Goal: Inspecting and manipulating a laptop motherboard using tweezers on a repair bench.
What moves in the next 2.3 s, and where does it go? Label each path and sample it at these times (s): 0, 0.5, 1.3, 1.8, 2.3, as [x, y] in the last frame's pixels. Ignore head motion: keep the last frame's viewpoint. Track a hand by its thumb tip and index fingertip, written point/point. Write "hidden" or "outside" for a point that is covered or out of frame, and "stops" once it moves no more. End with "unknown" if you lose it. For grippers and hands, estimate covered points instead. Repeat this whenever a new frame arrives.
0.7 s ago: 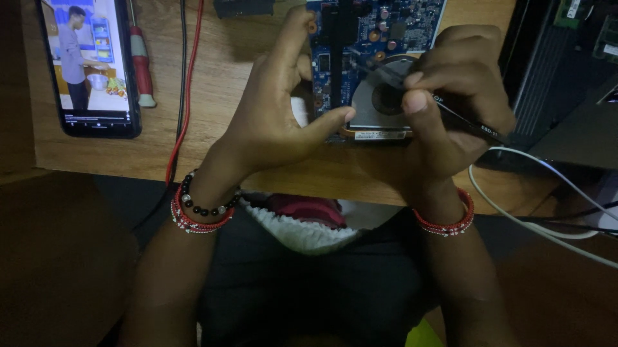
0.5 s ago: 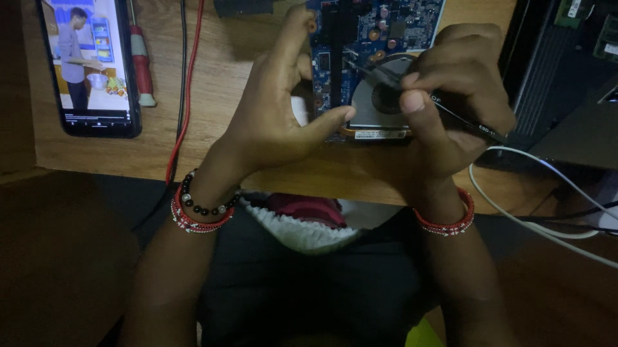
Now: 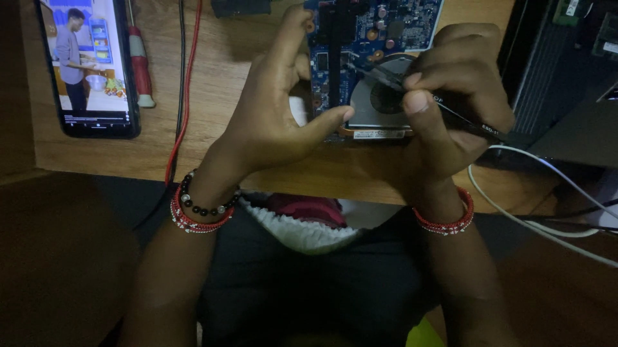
left hand: [357, 107]/[326, 7] [358, 107]/[330, 8] [357, 108]/[332, 12] [358, 107]/[333, 12] [359, 108]/[333, 17]

